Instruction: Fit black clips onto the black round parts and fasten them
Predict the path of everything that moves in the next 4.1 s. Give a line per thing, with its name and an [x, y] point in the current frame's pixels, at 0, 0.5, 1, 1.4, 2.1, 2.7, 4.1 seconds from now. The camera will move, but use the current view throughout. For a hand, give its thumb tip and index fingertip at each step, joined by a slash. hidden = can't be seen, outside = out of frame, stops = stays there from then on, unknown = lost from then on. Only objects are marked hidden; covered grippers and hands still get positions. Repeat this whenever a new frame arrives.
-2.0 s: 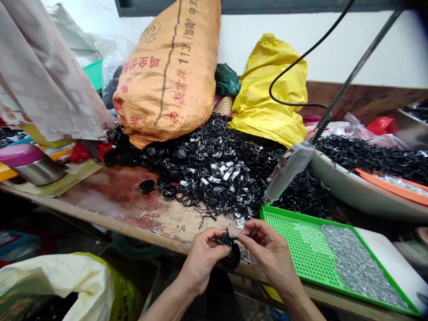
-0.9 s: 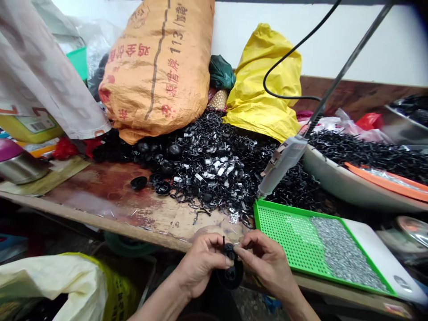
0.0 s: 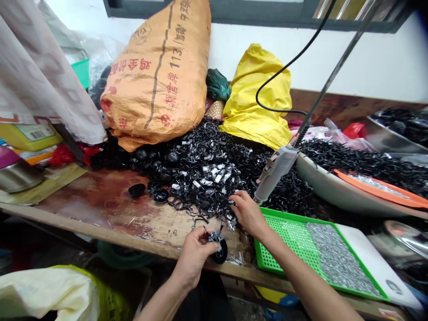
black round plastic body with legs: [218, 248] [216, 245] [220, 240] [220, 238] [225, 247] [214, 240] [200, 230]
left hand: [222, 245]/[220, 235] [216, 240]/[214, 230] [222, 237]/[218, 229] [223, 232]/[217, 226] [226, 244]/[222, 232] [219, 238]/[222, 227] [202, 225]/[202, 216]
right hand: [234, 207]/[230, 204] [233, 203]/[227, 202] [235, 248]/[227, 237] [249, 236]/[242, 242] [244, 256]/[230, 246] [227, 250]/[217, 246] [223, 246]/[219, 239]

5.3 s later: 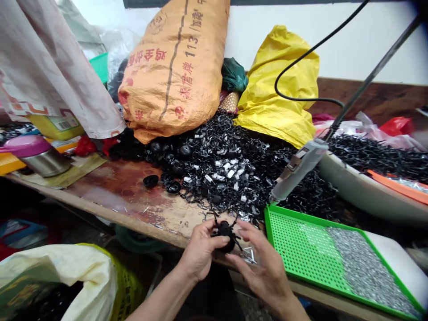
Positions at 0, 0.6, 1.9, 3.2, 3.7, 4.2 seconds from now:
black round plastic body with legs: [224, 237] [232, 247] [233, 221] [299, 284] [289, 274] [276, 263]
grey electric screwdriver: [299, 169] [299, 169] [299, 169] outside outside outside
small black plastic cover: [224, 229] [232, 239] [233, 215] [297, 268] [286, 259] [274, 250]
left hand: [232, 242]/[232, 225] [238, 256]/[243, 238] [241, 224]/[235, 209] [305, 282]/[303, 263] [295, 271]/[291, 255] [282, 261]/[278, 245]
right hand: [235, 254]/[239, 233] [240, 240]/[235, 228] [299, 200]/[308, 197] [376, 226]/[405, 211] [374, 227]/[404, 214] [410, 235]/outside

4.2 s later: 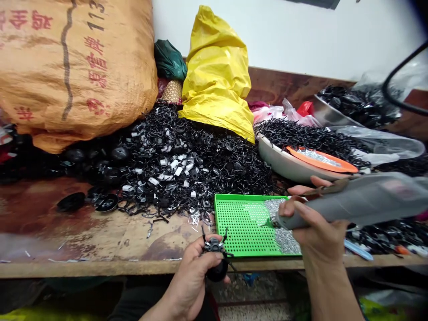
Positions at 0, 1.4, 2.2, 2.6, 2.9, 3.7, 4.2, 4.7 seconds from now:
black round plastic body with legs: [215, 259] [205, 256] [209, 259] [210, 262] [207, 264] [198, 252] stops
grey electric screwdriver: [358, 202] [313, 195] [312, 196] [317, 223] [292, 224] [323, 195] [304, 197] [309, 200]
small black plastic cover: [214, 246] [204, 244] [208, 246] [209, 250] [206, 252] [197, 241] stops
left hand: [219, 255]/[218, 239] [210, 253]/[211, 240] [213, 255]/[214, 242] [220, 259]/[218, 245] [219, 262]/[218, 250] [204, 248]/[205, 236] [207, 243]/[207, 234] [206, 243]/[206, 234]
right hand: [299, 204]/[315, 180] [274, 198]/[289, 181] [276, 198]/[291, 181] [290, 227]/[297, 189] [252, 235]/[262, 198] [273, 200]/[287, 183] [272, 200]/[284, 185] [276, 202]/[290, 187]

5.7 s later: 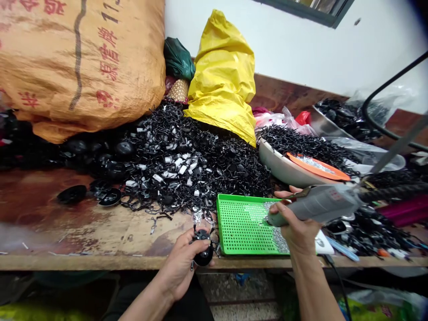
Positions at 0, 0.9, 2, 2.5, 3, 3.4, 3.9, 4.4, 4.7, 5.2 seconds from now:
grey electric screwdriver: [314, 204] [288, 233] [244, 162] [236, 159] stops
small white and black gearbox: hidden hidden hidden hidden [140, 190] [137, 177] [168, 224] [175, 234] [172, 238] [174, 241]
left hand: [208, 241]/[207, 233] [213, 244]/[214, 236] outside [130, 191]/[137, 186] [141, 195]/[141, 194] [146, 183]/[142, 182] [169, 225]/[170, 218] [171, 235]/[173, 232] [175, 243]/[174, 232] [172, 247]/[176, 238]
right hand: [281, 204]/[296, 189] [250, 241]/[257, 209] [233, 167]/[243, 156] [208, 233]/[205, 230] [208, 232]/[205, 232] unknown

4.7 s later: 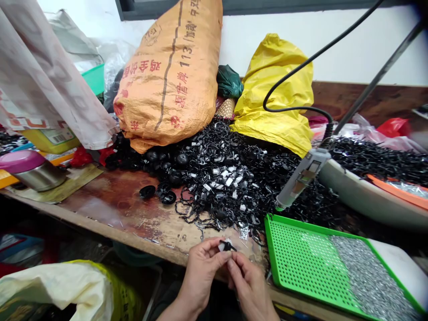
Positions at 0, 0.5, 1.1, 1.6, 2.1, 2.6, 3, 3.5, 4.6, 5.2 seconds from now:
small white and black gearbox: [225, 246] [227, 250] [221, 247] [222, 220] [216, 225] [219, 235] [223, 225] [229, 235] [236, 252] [234, 250]
left hand: [229, 252]/[227, 241] [226, 255]/[228, 247] [225, 254]/[224, 243] [230, 221]/[225, 214] [221, 228]/[215, 221] [223, 238]/[220, 230] [223, 228]/[217, 219] [233, 241]/[231, 230] [241, 257]/[247, 252] [240, 257]/[242, 249]
right hand: [228, 257]/[226, 269] [236, 248]/[236, 259] [247, 232]/[246, 239] [247, 228]/[245, 233] [250, 222]/[248, 229] [243, 218]/[241, 223] [228, 241]/[227, 250] [243, 248]/[241, 259] [243, 256]/[242, 254] [243, 255]/[236, 254]

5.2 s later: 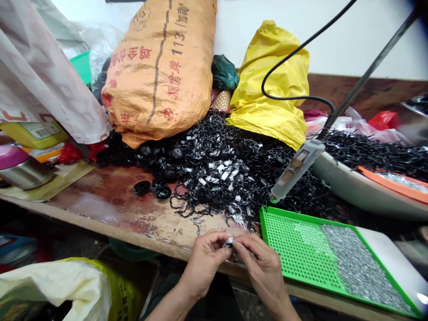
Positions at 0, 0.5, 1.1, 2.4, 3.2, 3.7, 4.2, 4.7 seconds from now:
black round plastic shell: [163, 192] [163, 192] [166, 198] [201, 256] [208, 241] [218, 247] [218, 246] [212, 248]
small white and black gearbox: [229, 242] [218, 242] [221, 240] [200, 240] [206, 230] [217, 239] [216, 235] [210, 240]
left hand: [235, 248]/[237, 240] [207, 227]/[203, 220] [174, 200]/[170, 193] [205, 249]/[205, 238] [210, 236]/[211, 224] [225, 252]/[224, 240] [224, 243]/[225, 232] [215, 246]/[219, 237]
right hand: [238, 246]/[231, 245] [223, 247]/[218, 236] [222, 247]/[222, 237] [226, 247]/[221, 245] [218, 238]/[219, 226] [217, 257]/[219, 246] [226, 253]/[219, 241] [225, 195]/[220, 195]

